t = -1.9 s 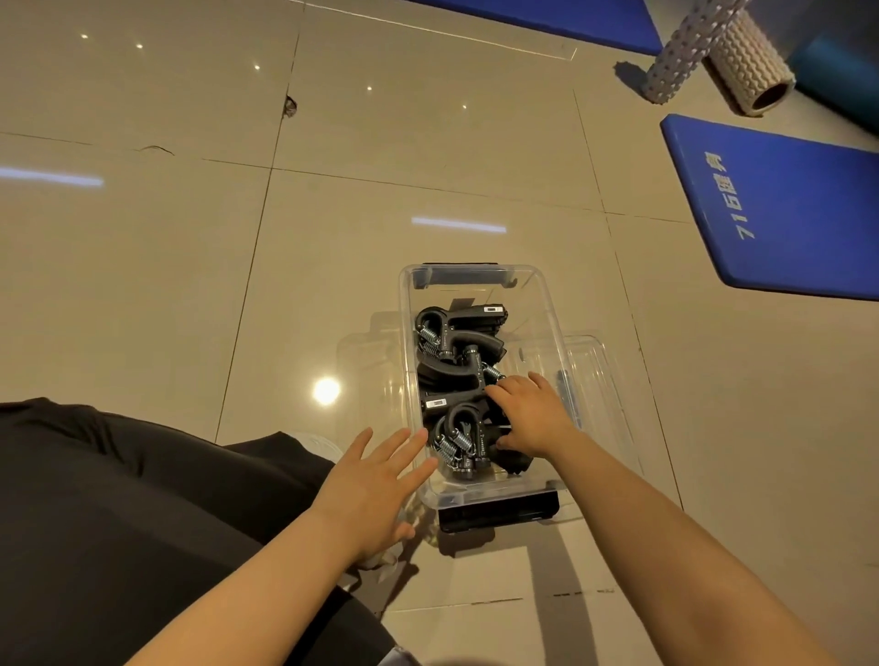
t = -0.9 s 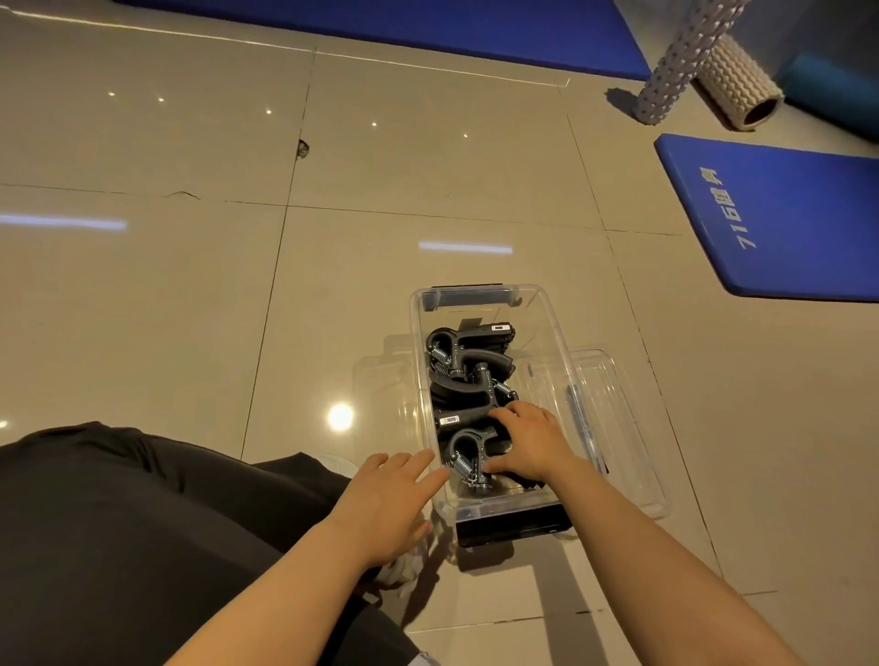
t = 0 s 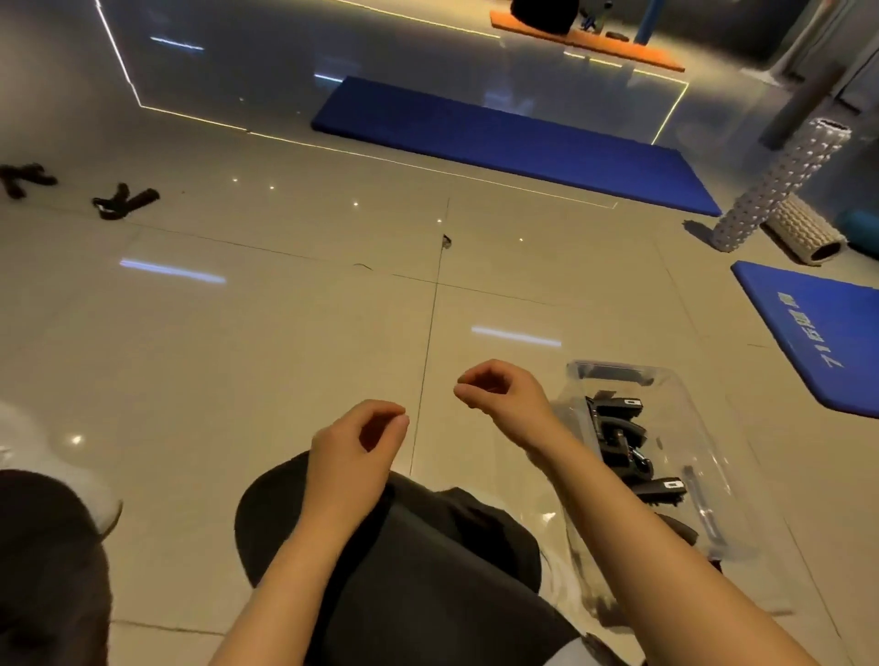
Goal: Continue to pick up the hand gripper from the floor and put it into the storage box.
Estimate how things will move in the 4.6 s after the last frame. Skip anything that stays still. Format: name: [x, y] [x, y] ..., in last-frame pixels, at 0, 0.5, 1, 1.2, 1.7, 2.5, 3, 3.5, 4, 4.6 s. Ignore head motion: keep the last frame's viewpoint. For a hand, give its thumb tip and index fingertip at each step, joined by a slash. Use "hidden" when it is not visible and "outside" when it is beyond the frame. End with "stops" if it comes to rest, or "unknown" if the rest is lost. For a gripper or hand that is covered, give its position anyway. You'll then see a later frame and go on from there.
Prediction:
black hand gripper: [124, 203] [124, 203] [124, 203] [124, 203] [124, 203] [124, 203] [124, 203] [120, 205] [111, 217] [113, 217]
black hand gripper: [22, 178] [22, 178] [22, 178] [22, 178] [22, 178] [22, 178] [22, 178] [26, 182] [25, 207] [32, 209]
left hand: [409, 418]/[415, 411] outside outside outside outside outside [18, 119]/[20, 117] [35, 201]/[22, 188] [7, 211]/outside [33, 214]/[19, 196]
right hand: [455, 387]/[456, 383] outside outside outside outside/[4, 85] [41, 103]/[47, 103] [94, 176]/[89, 165] [146, 210]/[121, 195] [122, 221]/[121, 209] [130, 224]/[116, 205]

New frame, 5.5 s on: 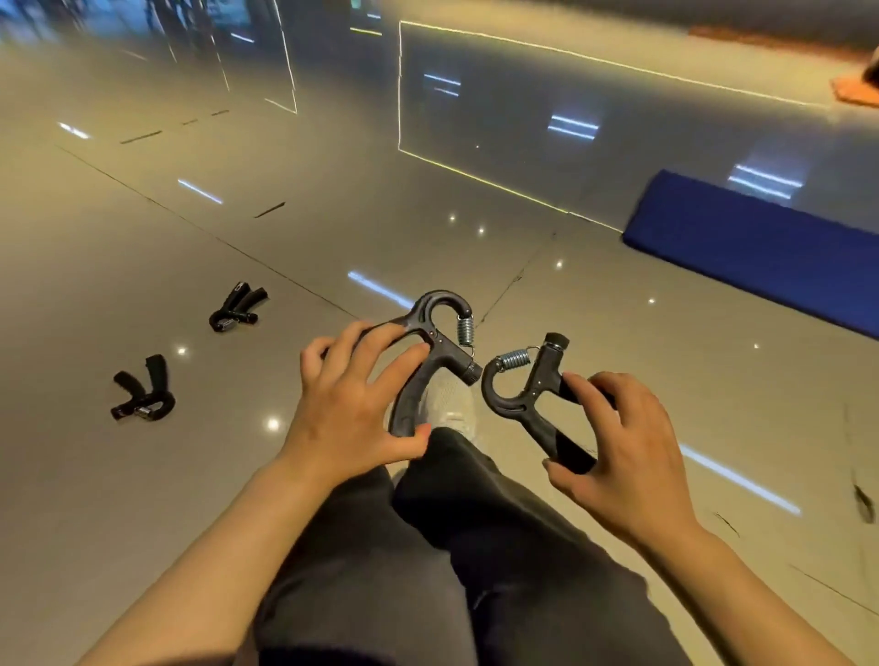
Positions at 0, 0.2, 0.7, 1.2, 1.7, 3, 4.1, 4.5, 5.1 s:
black hand gripper: [540, 398] [722, 518] hidden hidden hidden hidden hidden hidden hidden
black hand gripper: [430, 350] [554, 427] hidden hidden hidden hidden hidden hidden hidden
left hand: [428, 426]/[420, 349] [576, 596]/[559, 456] unknown
right hand: [546, 466]/[566, 381] [728, 631]/[778, 507] unknown

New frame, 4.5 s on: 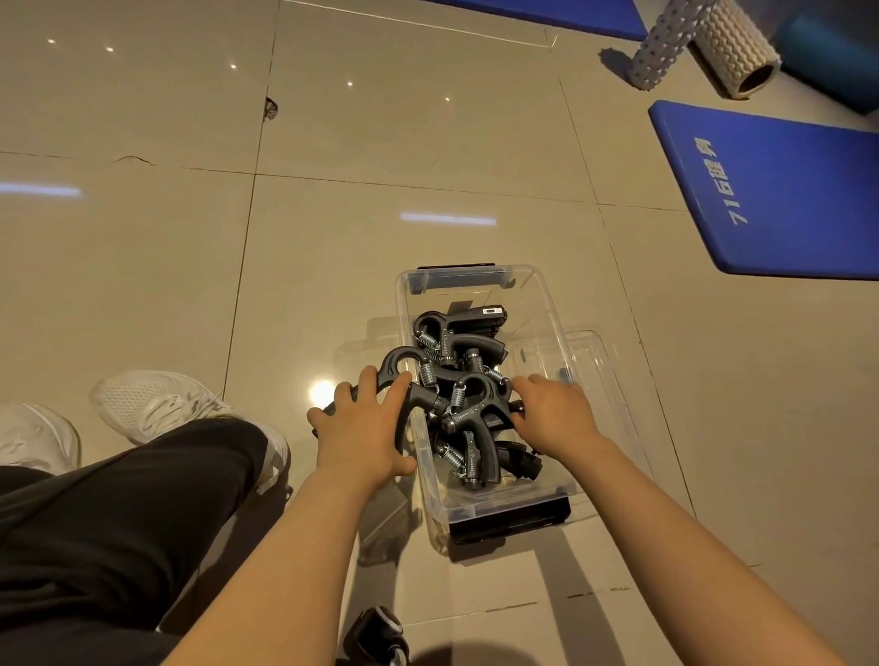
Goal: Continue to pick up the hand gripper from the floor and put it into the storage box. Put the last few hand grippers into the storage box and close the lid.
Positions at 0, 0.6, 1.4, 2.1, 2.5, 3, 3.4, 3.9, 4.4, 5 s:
black hand gripper: [483, 419] [479, 398] [456, 386] [462, 384] [465, 382] [465, 382] [465, 382] [465, 382] [465, 382] hidden
black hand gripper: [401, 390] [394, 388] [372, 382] [452, 352] [459, 316] [462, 332] [460, 332] [461, 336] [461, 336] hidden
left hand: [414, 455]/[406, 366] [415, 454]/[398, 365] [407, 434]/[370, 359] [487, 414]/[431, 320] [443, 506]/[450, 395] [440, 487]/[443, 378] [444, 490]/[442, 378] [435, 436]/[437, 369] [391, 432]/[391, 403] unknown
right hand: [511, 409]/[509, 379] [472, 389]/[483, 350] [438, 406]/[448, 351] [474, 345]/[482, 329] [494, 326]/[478, 311] [498, 349]/[493, 324] [506, 358]/[498, 342] [515, 390]/[504, 360] [464, 445]/[441, 422] unknown

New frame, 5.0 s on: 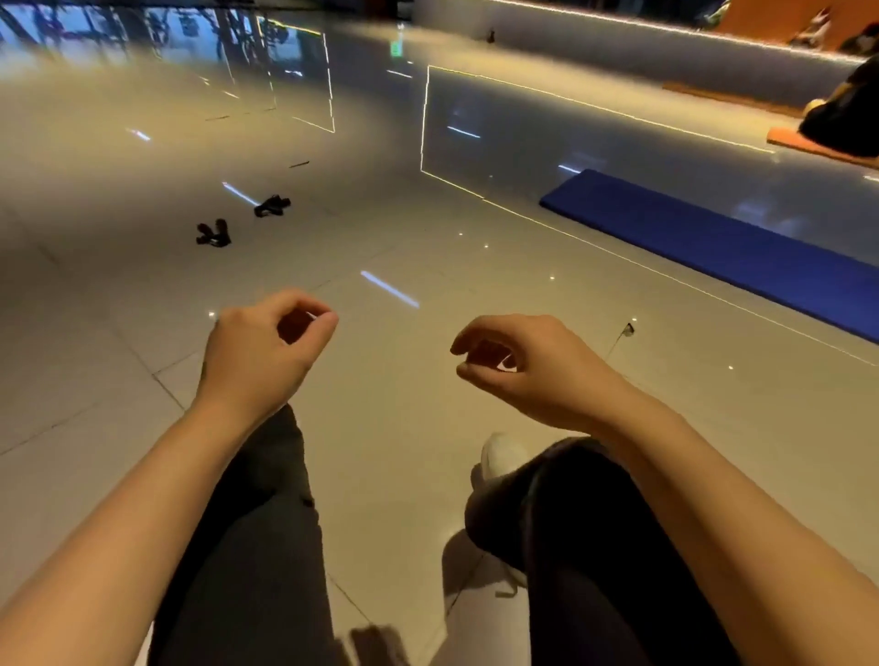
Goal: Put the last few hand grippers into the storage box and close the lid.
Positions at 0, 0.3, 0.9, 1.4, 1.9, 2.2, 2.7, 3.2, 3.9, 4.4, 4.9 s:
black hand gripper: [272, 207] [272, 207] [272, 207] [272, 207] [272, 207] [272, 207] [272, 207] [272, 207] [270, 208] [271, 217] [279, 225]
black hand gripper: [213, 235] [213, 235] [213, 235] [213, 235] [213, 235] [213, 235] [213, 235] [213, 235] [215, 234] [235, 222] [239, 228]
left hand: [332, 313]/[334, 312] [294, 326]/[298, 327] [228, 217]/[228, 221] [256, 172]/[258, 174] [235, 139]/[237, 140] [197, 121]/[199, 120] [190, 117]/[187, 116] [219, 128]/[219, 130] [216, 238]/[206, 235] [225, 225]/[220, 221] [225, 231]/[223, 225]
right hand: [454, 364]/[445, 346] [406, 392]/[400, 381] [334, 265]/[335, 265] [327, 177]/[328, 180] [266, 127]/[267, 132] [232, 108]/[231, 107] [249, 126]/[245, 125] [258, 153]/[253, 151] [269, 211]/[269, 208] [275, 218]/[273, 212] [289, 221]/[286, 213]

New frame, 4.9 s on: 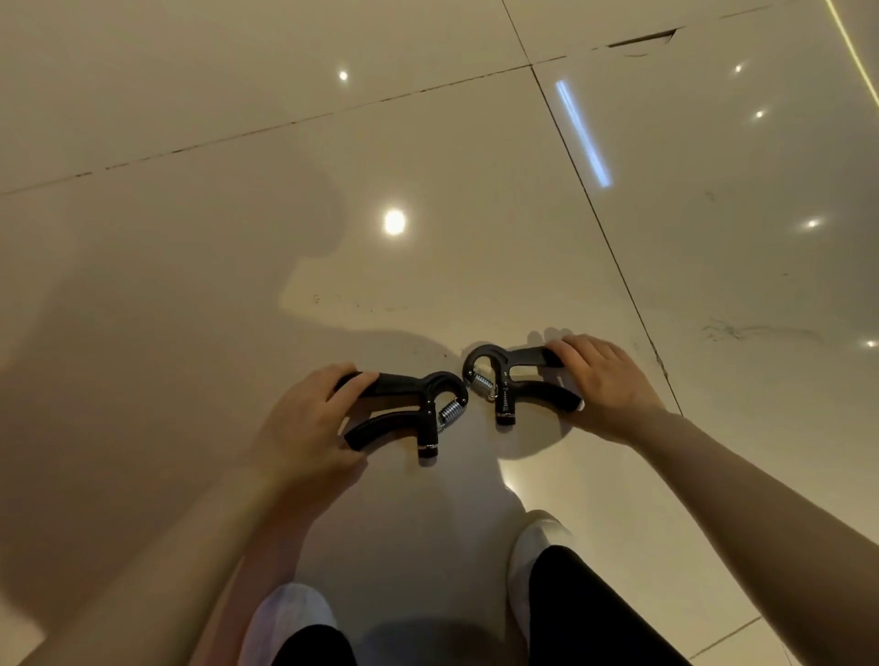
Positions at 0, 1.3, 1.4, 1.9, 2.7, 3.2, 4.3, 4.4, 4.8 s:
black hand gripper: [514, 379] hidden hidden hidden hidden hidden outside outside outside

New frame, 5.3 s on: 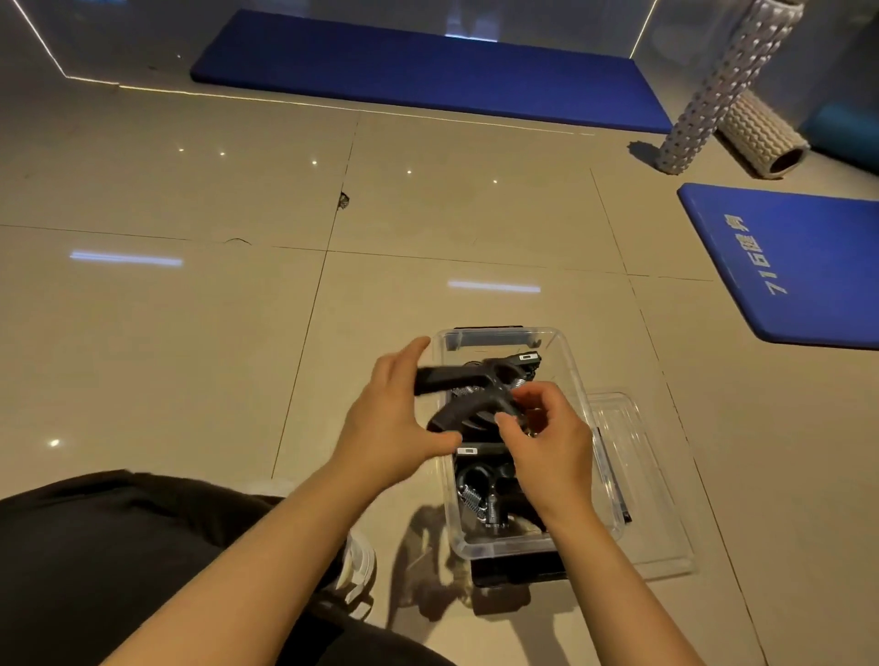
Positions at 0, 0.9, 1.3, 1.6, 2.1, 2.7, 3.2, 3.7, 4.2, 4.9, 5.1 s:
black hand gripper: [474, 394] [502, 426] [511, 399] [511, 367] [494, 383] [495, 378] stops
left hand: [465, 436]/[430, 335] [497, 450]/[477, 435] [515, 444]/[473, 375] [453, 527]/[434, 414] [453, 514]/[455, 428] [460, 505]/[449, 426] [488, 501]/[466, 432] [651, 600]/[648, 515] [667, 539]/[651, 508] [611, 608]/[627, 533] [611, 601]/[624, 529]
right hand: [499, 412]/[506, 395] [520, 412]/[530, 384] [540, 383]/[549, 364] [522, 379]/[513, 379] [523, 417]/[520, 367] [527, 396]/[527, 355] [572, 497]/[602, 445] [619, 565]/[633, 516] [699, 586]/[692, 560] [645, 598]/[638, 579] [608, 625]/[618, 610]

